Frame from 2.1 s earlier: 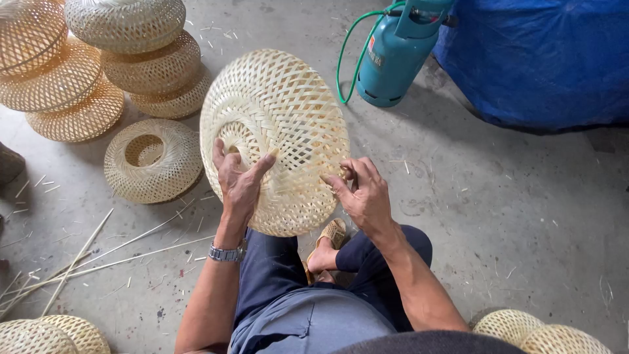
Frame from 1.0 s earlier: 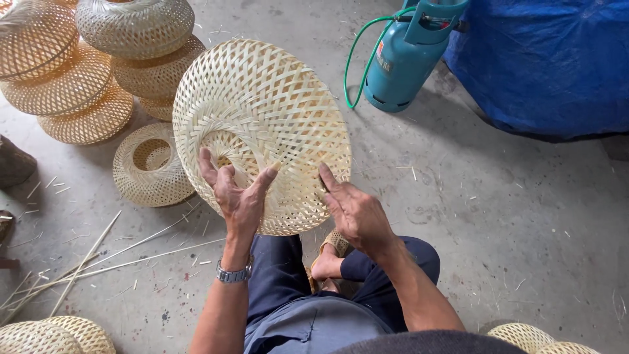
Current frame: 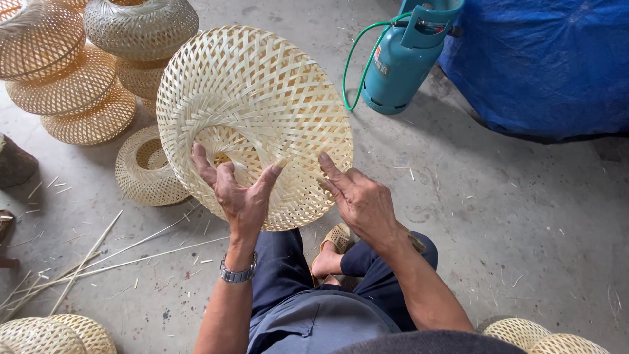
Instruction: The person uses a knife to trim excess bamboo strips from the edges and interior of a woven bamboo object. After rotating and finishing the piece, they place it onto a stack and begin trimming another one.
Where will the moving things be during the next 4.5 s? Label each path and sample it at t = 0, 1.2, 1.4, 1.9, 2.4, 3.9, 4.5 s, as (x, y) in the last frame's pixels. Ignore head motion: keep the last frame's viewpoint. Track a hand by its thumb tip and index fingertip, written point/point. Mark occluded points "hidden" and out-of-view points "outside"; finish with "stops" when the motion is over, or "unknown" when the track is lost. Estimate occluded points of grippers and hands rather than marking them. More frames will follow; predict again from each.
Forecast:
woven bamboo lampshade: (255, 128) (278, 146) (269, 140) (249, 125) (256, 137) (267, 119) (275, 133)
knife with wooden handle: (374, 209) (364, 185) (363, 169) (348, 183) hidden (369, 215) (364, 205)
left hand: (280, 167)/(245, 169) (260, 169)/(254, 170) (255, 168)/(247, 167) (262, 167)/(234, 169) (261, 166)/(240, 170) (252, 155)/(246, 160) (263, 147)/(251, 156)
right hand: (323, 189)/(320, 154) (339, 178)/(348, 157) (363, 178)/(367, 153) (342, 191)/(355, 153) (345, 181)/(343, 155) (344, 189)/(361, 159) (332, 173)/(335, 159)

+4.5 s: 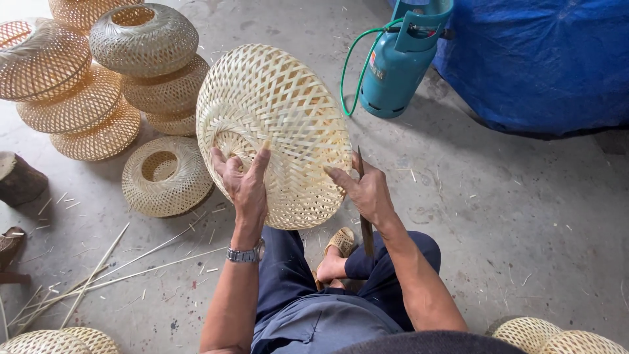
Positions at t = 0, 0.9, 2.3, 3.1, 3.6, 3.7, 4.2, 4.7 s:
woven bamboo lampshade: (274, 136) (262, 113) (276, 115) (265, 125) (253, 124) (254, 124) (256, 131) (271, 123)
knife with wooden handle: (365, 204) (381, 197) (379, 202) (376, 168) (349, 164) (349, 163) (368, 181) (386, 198)
left hand: (263, 151)/(252, 160) (263, 150)/(248, 160) (295, 168)/(257, 162) (303, 170)/(255, 158) (310, 174)/(258, 159) (311, 175)/(259, 158) (313, 178)/(262, 163) (306, 184)/(262, 165)
right hand: (331, 173)/(334, 160) (361, 166)/(379, 142) (341, 181)/(370, 134) (368, 168)/(379, 143) (337, 170)/(349, 123) (337, 169)/(343, 124) (351, 150)/(352, 131) (356, 173)/(366, 139)

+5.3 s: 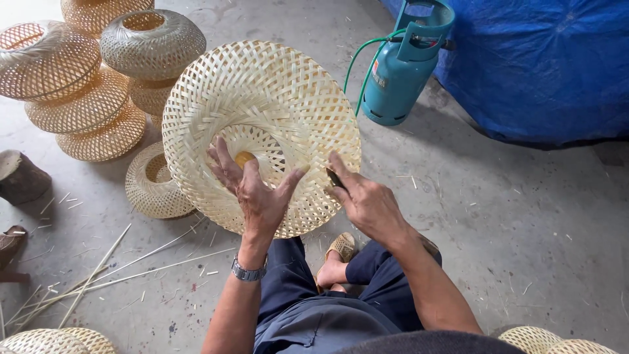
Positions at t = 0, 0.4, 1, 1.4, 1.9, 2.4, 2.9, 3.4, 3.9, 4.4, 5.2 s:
woven bamboo lampshade: (261, 139) (267, 125) (272, 158) (269, 150) (267, 141) (291, 152) (293, 155) (299, 158) (303, 163) (310, 170) (277, 160)
knife with wooden handle: (339, 182) (383, 212) (366, 257) (364, 212) (362, 215) (375, 205) (359, 201) (353, 210) (357, 214) (356, 217) (378, 214)
left hand: (302, 171)/(263, 173) (290, 181)/(252, 170) (290, 183)/(257, 178) (302, 188)/(263, 187) (302, 190)/(262, 183) (259, 176)/(267, 167) (250, 178)/(262, 161) (257, 180)/(265, 156) (259, 182)/(270, 160) (262, 182)/(278, 165) (299, 219)/(262, 199)
right hand: (332, 192)/(333, 151) (378, 163)/(377, 145) (361, 214)/(351, 216) (343, 179)/(343, 163) (339, 185)/(345, 171) (350, 196)/(359, 170) (363, 204)/(356, 179) (348, 212)/(344, 179) (350, 216)/(340, 189) (351, 224)/(342, 200) (346, 189)/(360, 156)

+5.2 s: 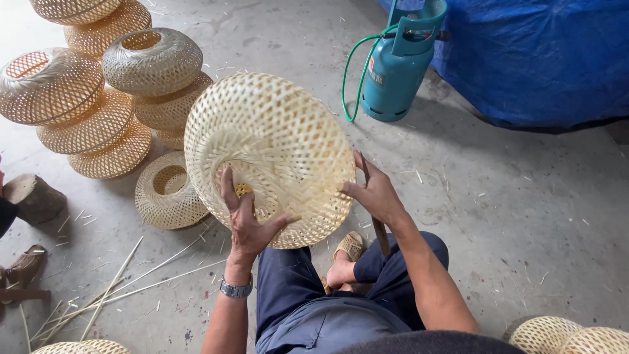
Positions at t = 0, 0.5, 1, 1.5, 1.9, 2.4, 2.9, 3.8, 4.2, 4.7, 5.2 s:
woven bamboo lampshade: (269, 160) (278, 188) (269, 173) (263, 147) (262, 147) (253, 149) (252, 148) (265, 144) (254, 125) (255, 128) (241, 129)
knife with wooden handle: (374, 206) (367, 231) (373, 233) (366, 200) (364, 218) (385, 199) (388, 193) (383, 206) (375, 206) (370, 209) (356, 175)
left hand: (296, 217)/(258, 200) (297, 234)/(265, 218) (271, 200)/(251, 198) (272, 191)/(250, 181) (280, 186)/(248, 183) (281, 183)/(250, 188) (283, 186)/(248, 187) (292, 181)/(252, 175) (298, 184)/(256, 173) (310, 192)/(256, 168) (307, 184)/(252, 170)
right hand: (339, 185)/(353, 150) (329, 216)/(338, 183) (348, 214)/(358, 191) (331, 187)/(341, 149) (335, 196)/(344, 165) (337, 185)/(342, 152) (326, 185)/(322, 145) (351, 177)/(367, 149) (343, 174)/(367, 138) (342, 176)/(365, 144) (350, 176)/(359, 142)

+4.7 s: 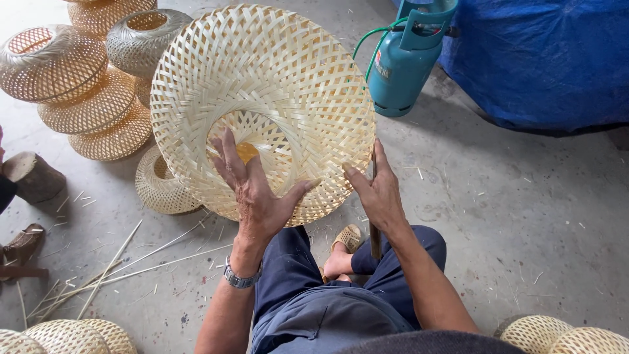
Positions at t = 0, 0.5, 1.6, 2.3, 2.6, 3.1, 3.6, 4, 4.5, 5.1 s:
woven bamboo lampshade: (262, 116) (248, 115) (255, 122) (282, 139) (276, 130) (262, 136) (262, 135) (261, 127) (282, 136) (286, 144)
knife with wooden handle: (374, 205) (362, 169) (396, 224) (371, 240) (387, 206) (357, 178) (397, 209) (387, 154) (404, 195) (374, 206)
left hand: (314, 184)/(261, 157) (312, 176)/(257, 159) (303, 187)/(251, 159) (291, 169)/(264, 159) (294, 174)/(259, 167) (298, 167)/(257, 167) (305, 177)/(260, 166) (305, 182)/(263, 170) (309, 195)/(270, 171) (333, 198)/(281, 178)
right hand: (348, 169)/(372, 139) (356, 169)/(366, 135) (376, 164)/(383, 143) (351, 205)/(353, 190) (363, 177)/(380, 151) (354, 182)/(356, 150) (340, 175)/(334, 147) (382, 157)/(384, 133) (378, 159)/(395, 129) (343, 210)/(370, 175)

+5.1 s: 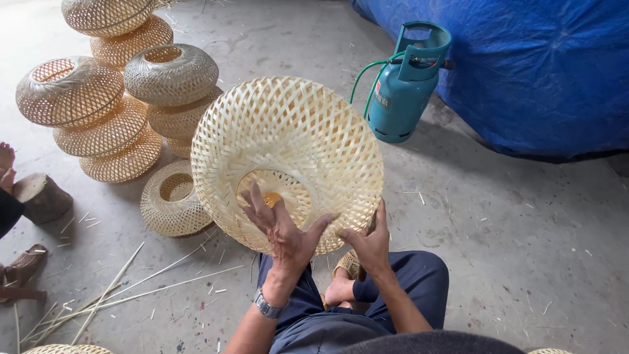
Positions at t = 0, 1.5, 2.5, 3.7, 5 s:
woven bamboo lampshade: (287, 165) (283, 169) (282, 168) (309, 163) (320, 174)
knife with wooden handle: (372, 226) (360, 223) (402, 214) (384, 277) (414, 255)
left hand: (332, 219)/(281, 198) (263, 187)/(262, 188) (291, 192)/(279, 182) (283, 182)/(280, 190) (230, 220)/(253, 195)
right hand: (342, 230)/(368, 195) (352, 227)/(364, 192) (328, 218)/(304, 197) (384, 229)/(379, 241) (392, 233)/(417, 203)

